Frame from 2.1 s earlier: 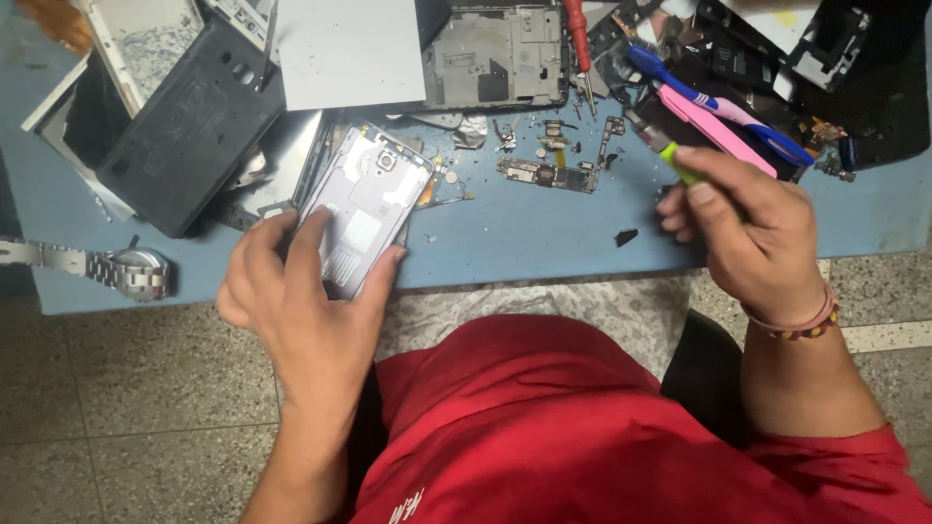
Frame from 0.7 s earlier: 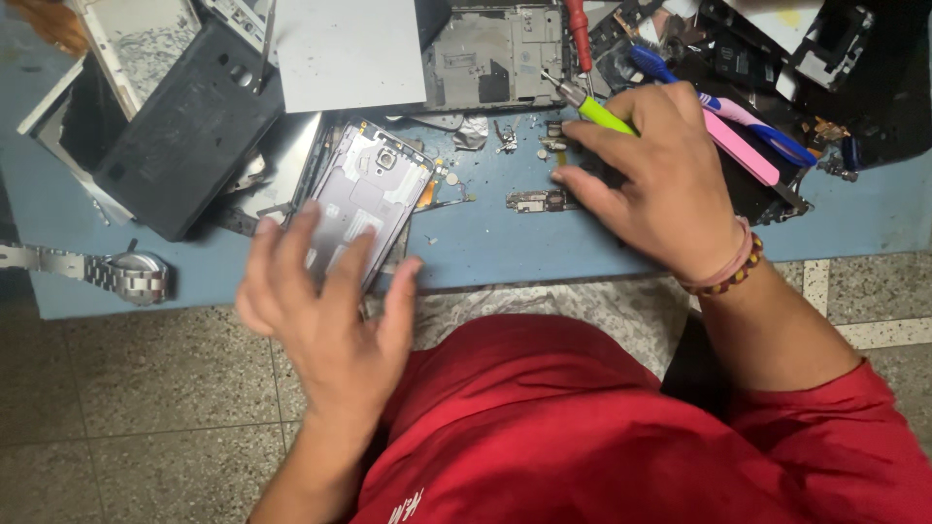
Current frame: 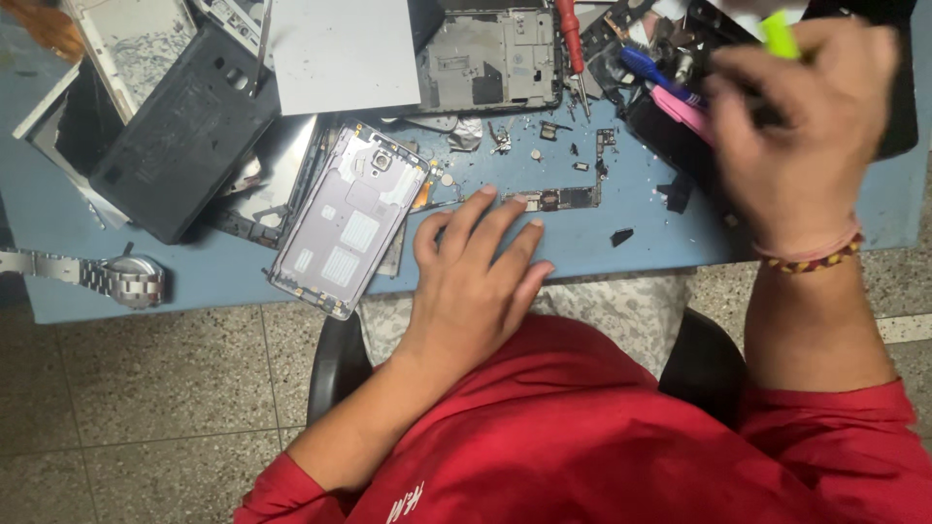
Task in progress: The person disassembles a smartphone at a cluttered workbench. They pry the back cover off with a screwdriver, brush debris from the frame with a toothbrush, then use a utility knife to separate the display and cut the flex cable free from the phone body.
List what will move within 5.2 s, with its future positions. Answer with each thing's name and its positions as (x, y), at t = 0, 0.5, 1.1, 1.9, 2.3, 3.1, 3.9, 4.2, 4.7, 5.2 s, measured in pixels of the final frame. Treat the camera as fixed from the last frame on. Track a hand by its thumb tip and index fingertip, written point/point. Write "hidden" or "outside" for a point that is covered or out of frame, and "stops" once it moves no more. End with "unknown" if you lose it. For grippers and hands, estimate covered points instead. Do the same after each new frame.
green-handled screwdriver: (779, 35) (718, 94) (646, 100) (638, 1) (646, 7) stops
blue and pink toothbrush: (677, 87) (677, 87) (677, 87) (677, 87) (701, 119) (729, 126) (593, 183) (591, 167) (598, 159) (588, 166)
L-shaped circuit board: (568, 198) (571, 198) (572, 198) (573, 200) (573, 200) (575, 205) (568, 214) stops
left hand: (545, 271)/(536, 226) (542, 272)/(539, 237) (521, 259)/(538, 235) (537, 260)/(537, 232) (534, 259)/(536, 234) (529, 260)/(537, 236) (547, 278)/(549, 246) stops
right hand: (738, 109)/(731, 84) (719, 116)/(741, 71) (642, 109)/(651, 76) (704, 74)/(709, 52) (719, 148)/(728, 139) (748, 146)/(745, 123) (587, 180)/(573, 148) (579, 179)/(573, 143) (590, 170)/(584, 143) (584, 175)/(574, 152)

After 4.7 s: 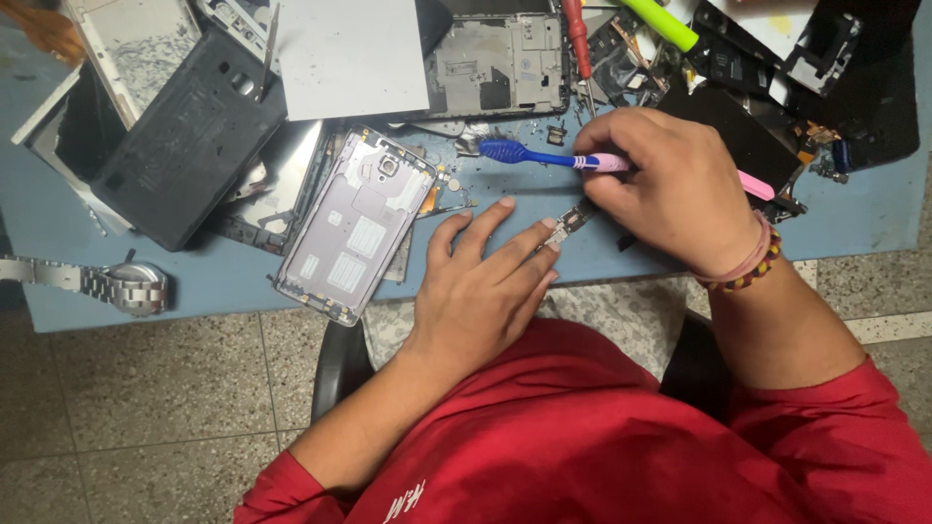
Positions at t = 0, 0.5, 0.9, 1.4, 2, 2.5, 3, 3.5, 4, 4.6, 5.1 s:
blue and pink toothbrush: (603, 163) (591, 170) (580, 166) (568, 176) (662, 216) (631, 286) (633, 275) (633, 281) (663, 261) (657, 262) (642, 274)
L-shaped circuit board: (574, 220) (574, 221) (574, 221) (564, 230) (588, 210) stops
left hand: (548, 279)/(551, 248) (547, 278)/(552, 249) (550, 277)/(553, 250) (547, 278)/(552, 249) (548, 276)/(552, 242) (546, 279)/(547, 245) (545, 298)/(545, 244) (542, 293)/(547, 242) stops
right hand: (594, 174)/(589, 146) (588, 178)/(578, 155) (582, 171)/(572, 147) (563, 176)/(556, 153) (644, 233)/(654, 200) (637, 319)/(634, 284) (645, 308)/(639, 284) (643, 315)/(640, 290) (667, 296)/(669, 269) (668, 301)/(666, 274) (657, 311)/(647, 287)

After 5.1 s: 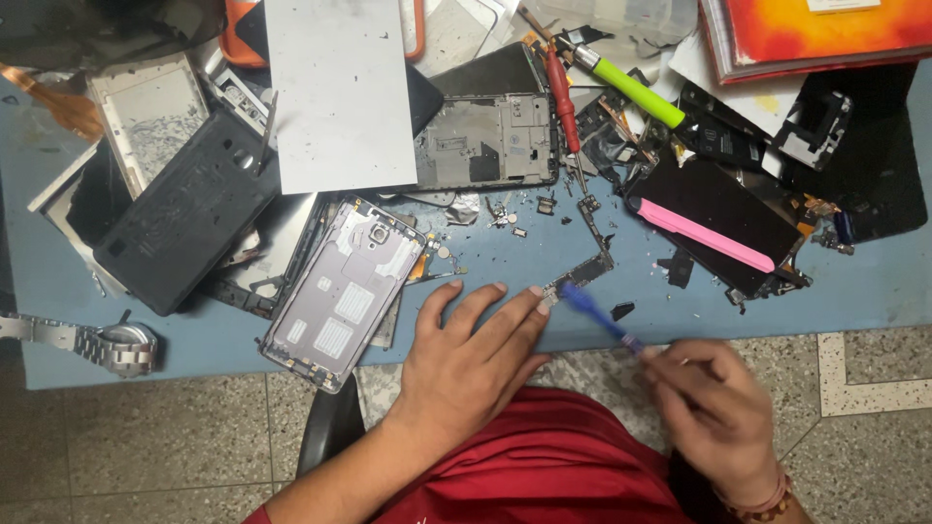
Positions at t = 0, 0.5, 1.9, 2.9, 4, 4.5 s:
blue and pink toothbrush: (638, 349) (627, 354) (643, 343) (667, 336) (692, 280) (677, 280)
left hand: (539, 358)/(542, 309) (542, 356)/(542, 309) (539, 358)/(539, 310) (540, 358)/(542, 313) (543, 358)/(532, 325) (541, 360)/(531, 332)
right hand: (662, 380)/(650, 355) (648, 382)/(639, 358) (659, 376)/(656, 350) (685, 364)/(682, 339) (699, 311)/(711, 290) (688, 314)/(692, 286)

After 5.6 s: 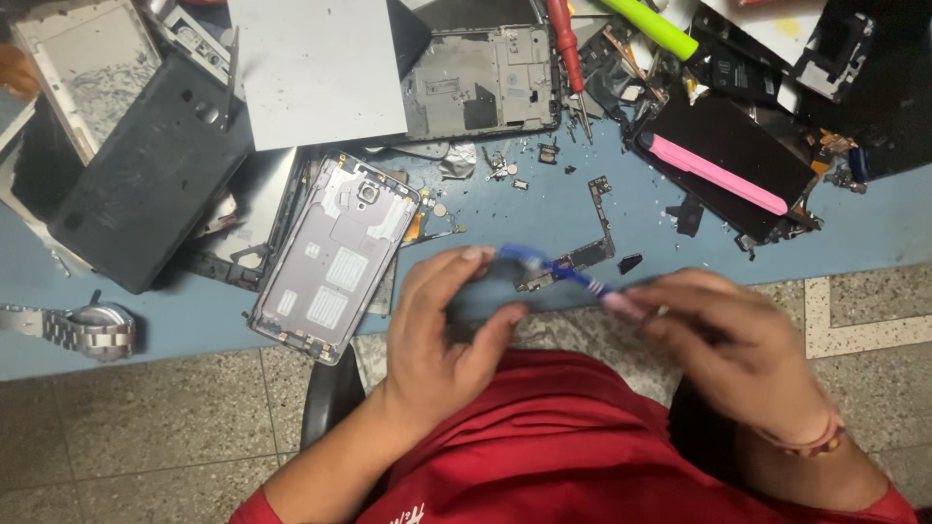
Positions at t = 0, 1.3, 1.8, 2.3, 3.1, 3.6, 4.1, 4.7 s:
blue and pink toothbrush: (609, 297) (736, 307) (636, 336) (735, 270) (729, 169) (731, 162) stops
pink utility knife: (717, 175) (717, 175) (717, 175) (717, 175) (717, 175) (698, 187) (710, 203) (621, 247)
left hand: (519, 308)/(481, 258) (536, 313)/(532, 292) (533, 310)/(532, 291) (534, 307)/(533, 288) (523, 315)/(538, 274) (529, 314)/(538, 279) (536, 321)/(546, 289) (528, 317)/(536, 284)
right hand: (657, 329)/(639, 299) (737, 330)/(751, 311) (655, 362)/(659, 351) (725, 294)/(738, 291) (743, 210)/(757, 195) (713, 213)/(720, 183) (712, 220)/(722, 206) (596, 282)/(608, 230)

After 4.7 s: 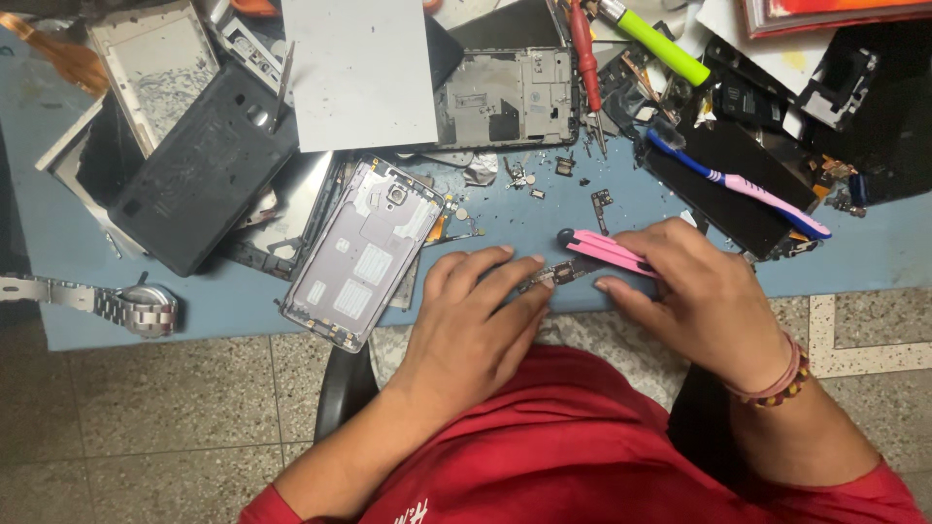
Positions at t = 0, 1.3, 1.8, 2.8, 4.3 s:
pink utility knife: (629, 258) (661, 247) outside hidden (736, 213)
phone display with orange flex cable: hidden hidden hidden (910, 126) (676, 184)
left hand: (537, 319)/(546, 289) (524, 305)/(542, 277) (525, 305)/(541, 279) (532, 305)/(541, 279) (152, 212)/(133, 203)
right hand: (603, 290)/(617, 241) (637, 264)/(645, 221) (891, 152)/(909, 133) (923, 171)/(923, 176) (685, 275)/(706, 243)

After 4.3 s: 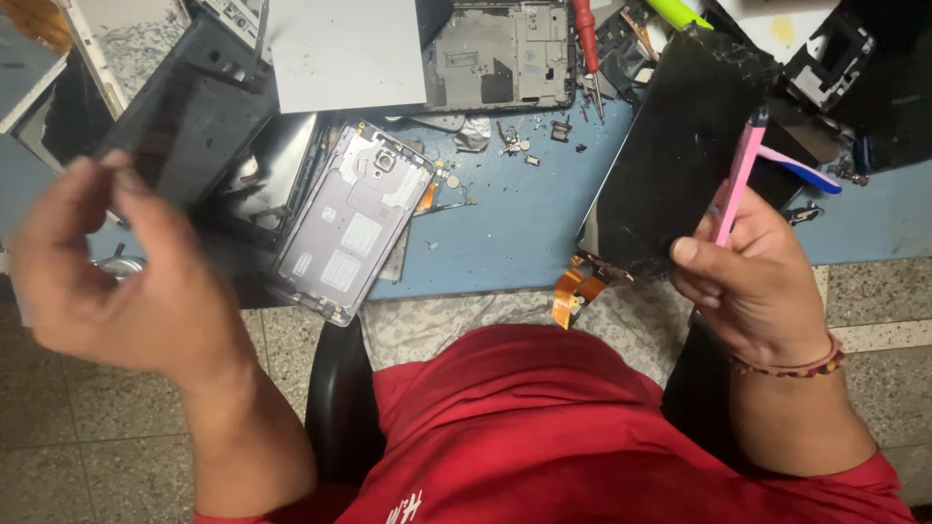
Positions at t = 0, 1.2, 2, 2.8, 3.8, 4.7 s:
pink utility knife: (738, 182) (663, 323) (685, 285) (734, 195) (673, 215) (667, 195)
phone display with orange flex cable: (677, 153) (553, 227) (511, 243) (490, 248) (500, 234) (521, 218)
left hand: (126, 179)/(103, 167) (490, 304)/(436, 181) (527, 324)/(460, 199) (494, 327)/(388, 179) (469, 305)/(430, 192) (525, 288)/(487, 195)
right hand: (684, 248)/(707, 214) (617, 298)/(641, 274) (637, 258)/(656, 229) (656, 216)/(672, 180) (626, 235)/(645, 196) (632, 213)/(639, 194)

